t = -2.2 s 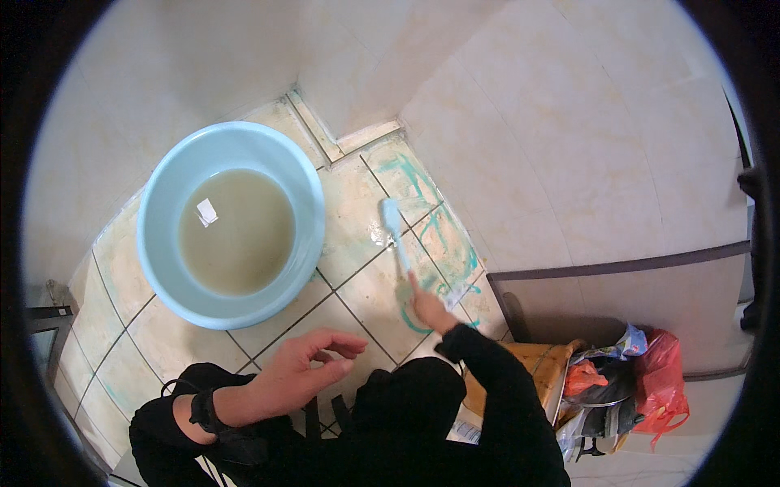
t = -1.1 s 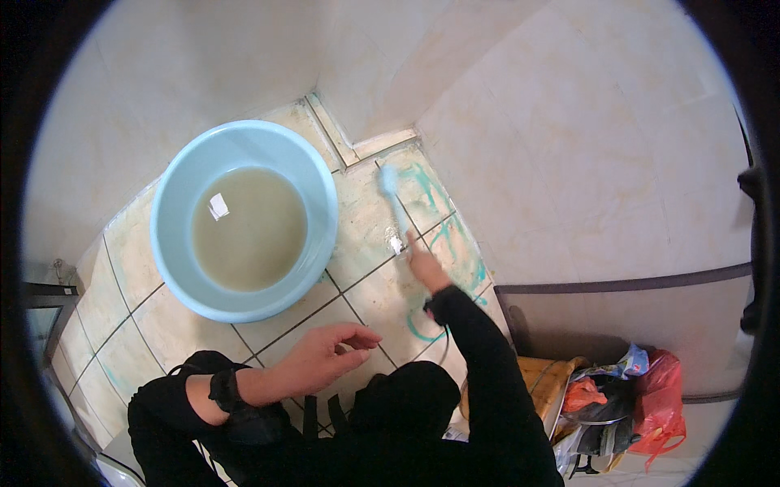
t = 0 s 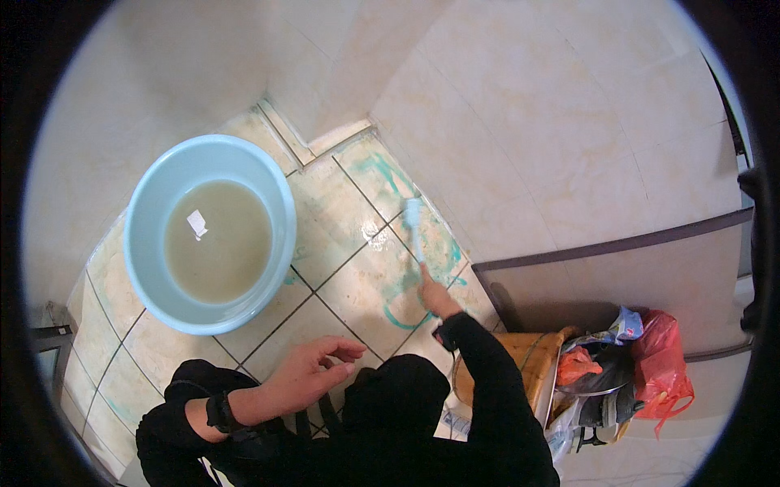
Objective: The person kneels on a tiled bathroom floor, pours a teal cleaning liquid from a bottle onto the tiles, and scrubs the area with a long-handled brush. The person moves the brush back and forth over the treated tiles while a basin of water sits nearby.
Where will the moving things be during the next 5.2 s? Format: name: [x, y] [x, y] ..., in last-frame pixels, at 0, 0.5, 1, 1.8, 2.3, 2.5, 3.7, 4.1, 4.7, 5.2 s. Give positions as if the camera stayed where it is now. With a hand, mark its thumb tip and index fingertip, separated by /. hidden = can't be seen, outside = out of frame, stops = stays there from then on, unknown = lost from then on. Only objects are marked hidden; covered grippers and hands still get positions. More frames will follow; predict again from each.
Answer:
light blue long-handled scrub brush: [418, 248] [435, 270] [431, 239] [380, 232] [417, 227] [422, 265] [465, 295] [468, 294] [473, 300] [474, 301]
left hand: [349, 368]/[361, 350] [349, 358]/[357, 344] [355, 358]/[366, 343] [342, 343]/[350, 327] [344, 355]/[353, 340] [345, 361]/[355, 346] [338, 364]/[344, 351] [335, 365]/[339, 353] [343, 364]/[348, 352] [344, 365]/[350, 353]
right hand: [423, 299]/[426, 273] [437, 297]/[437, 272] [436, 293]/[436, 261] [407, 270]/[400, 239] [415, 267]/[422, 242] [428, 301]/[435, 277] [458, 319]/[465, 318] [465, 320]/[473, 309] [468, 318]/[478, 305] [471, 318]/[480, 307]

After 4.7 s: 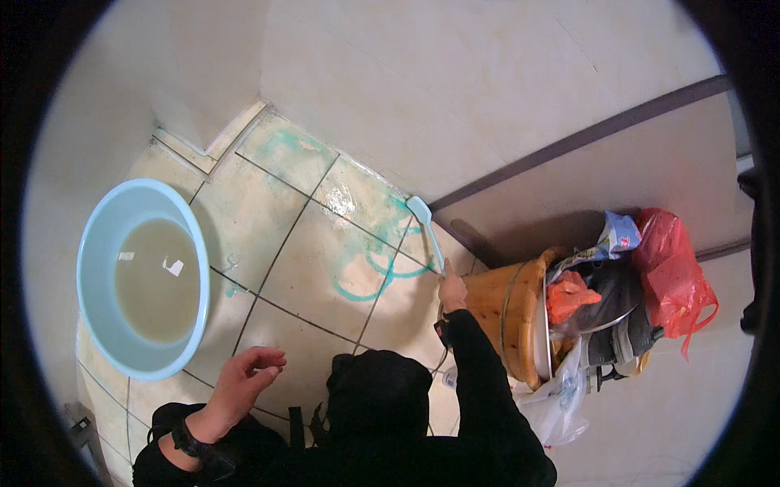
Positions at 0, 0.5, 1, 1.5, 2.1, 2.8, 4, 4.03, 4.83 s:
light blue long-handled scrub brush: [435, 246] [437, 247] [425, 274] [423, 279] [437, 277] [405, 277] [405, 269] [396, 269] [383, 294]
left hand: [278, 371]/[283, 356] [281, 371]/[287, 355] [280, 376]/[286, 359] [281, 382]/[289, 367] [293, 366]/[298, 352] [385, 307]/[388, 310] [400, 290]/[403, 296] [395, 291]/[398, 297] [372, 313]/[371, 318]
right hand: [435, 267]/[443, 250] [439, 267]/[446, 251] [424, 299]/[431, 283] [425, 316]/[430, 299] [418, 303]/[425, 285] [398, 273]/[394, 279] [401, 266]/[396, 273] [401, 265]/[395, 272] [380, 285]/[376, 291]

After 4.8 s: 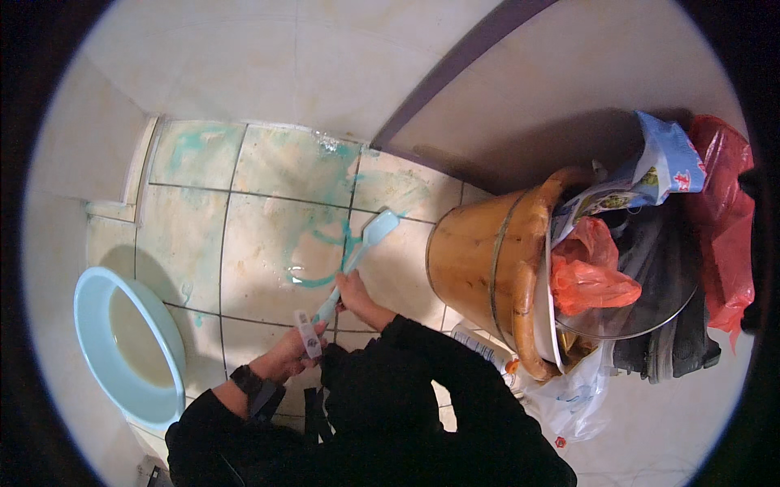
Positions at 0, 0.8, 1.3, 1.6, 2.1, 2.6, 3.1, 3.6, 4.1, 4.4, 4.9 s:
light blue long-handled scrub brush: [350, 267] [364, 232] [381, 224] [373, 225] [403, 224] [368, 221] [341, 219] [395, 222] [382, 235] [349, 254] [386, 225]
left hand: [330, 305]/[332, 309] [346, 286]/[352, 291] [374, 269]/[378, 271] [368, 264]/[372, 267] [378, 262]/[384, 263] [350, 258]/[353, 261] [330, 260]/[341, 269] [366, 274]/[372, 269] [351, 266]/[355, 276] [323, 301]/[336, 306] [359, 259]/[366, 268]
right hand: [349, 251]/[350, 256] [357, 226]/[360, 229] [376, 219]/[373, 229] [372, 220]/[372, 227] [375, 226]/[374, 232] [366, 218]/[365, 228] [333, 241]/[336, 230] [374, 216]/[371, 224] [366, 232]/[358, 247] [352, 242]/[350, 248] [367, 215]/[362, 220]

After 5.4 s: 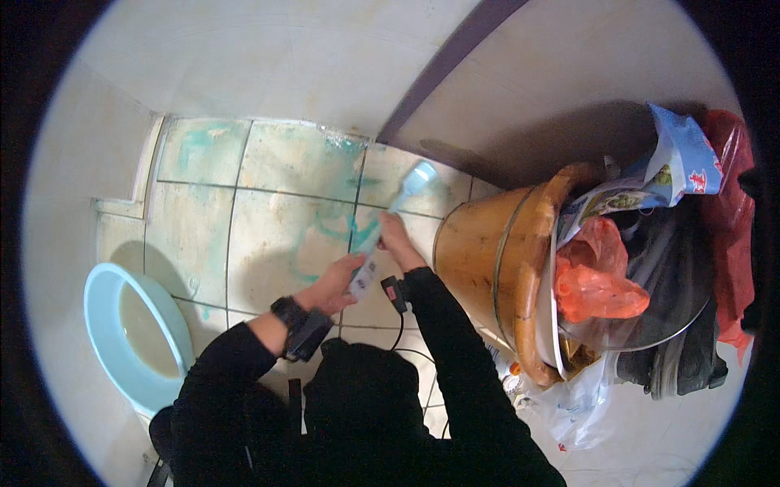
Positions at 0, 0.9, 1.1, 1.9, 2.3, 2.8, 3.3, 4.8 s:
light blue long-handled scrub brush: [385, 219] [382, 195] [391, 228] [423, 196] [393, 179] [348, 190] [367, 201] [333, 212]
left hand: [362, 254]/[368, 262] [277, 386]/[271, 347] [269, 399]/[265, 362] [251, 413]/[252, 380] [250, 426]/[255, 400] [235, 412]/[237, 383] [235, 428]/[236, 406] [243, 414]/[250, 394]
right hand: [366, 217]/[366, 226] [389, 243]/[394, 213] [398, 262]/[400, 229] [439, 231]/[424, 201] [425, 218]/[402, 189] [387, 232]/[365, 202] [392, 251]/[381, 210] [370, 262]/[351, 226]

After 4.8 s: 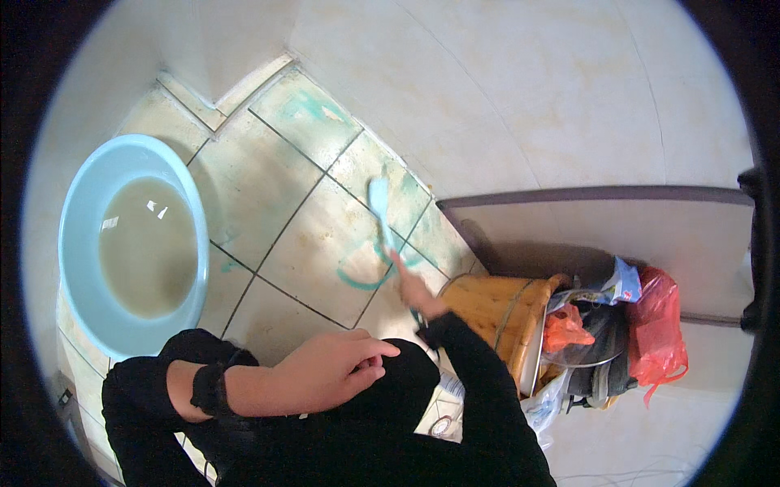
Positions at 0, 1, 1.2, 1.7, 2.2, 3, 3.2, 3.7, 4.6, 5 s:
light blue long-handled scrub brush: [388, 239] [363, 233] [372, 216] [356, 265] [388, 238] [380, 276] [370, 248] [345, 262] [363, 247] [364, 249]
left hand: [380, 373]/[392, 354] [382, 371]/[393, 352] [387, 380]/[406, 360] [388, 370]/[404, 351] [393, 373]/[404, 356] [374, 356]/[382, 338] [362, 297]/[355, 287] [324, 313]/[335, 322] [339, 296]/[335, 309] [340, 299]/[336, 314]
right hand: [401, 288]/[396, 255] [380, 279]/[373, 249] [382, 271]/[381, 240] [381, 296]/[366, 267] [397, 295]/[392, 264] [382, 299]/[382, 268] [362, 264]/[351, 264] [328, 285]/[337, 289] [329, 284]/[335, 286] [330, 278]/[337, 282]

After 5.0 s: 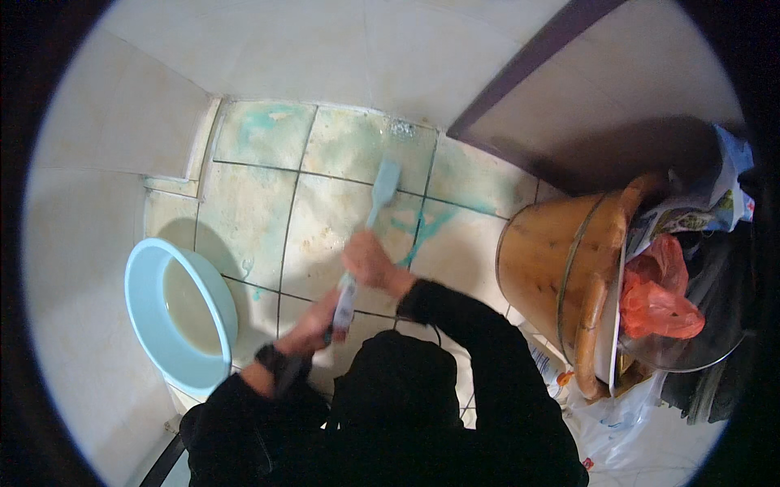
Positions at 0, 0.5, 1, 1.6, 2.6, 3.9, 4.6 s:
light blue long-handled scrub brush: [366, 231] [358, 275] [339, 260] [345, 256] [360, 271] [328, 249] [327, 261]
left hand: [342, 300]/[349, 313] [343, 320]/[351, 331] [303, 333]/[296, 316] [318, 329]/[310, 314] [343, 336]/[339, 298] [327, 339]/[309, 302] [311, 329]/[333, 335]
right hand: [342, 275]/[355, 275] [339, 289]/[350, 287] [322, 311]/[326, 297] [327, 296]/[333, 289] [339, 300]/[341, 300] [317, 297]/[316, 296] [318, 298]/[318, 287]

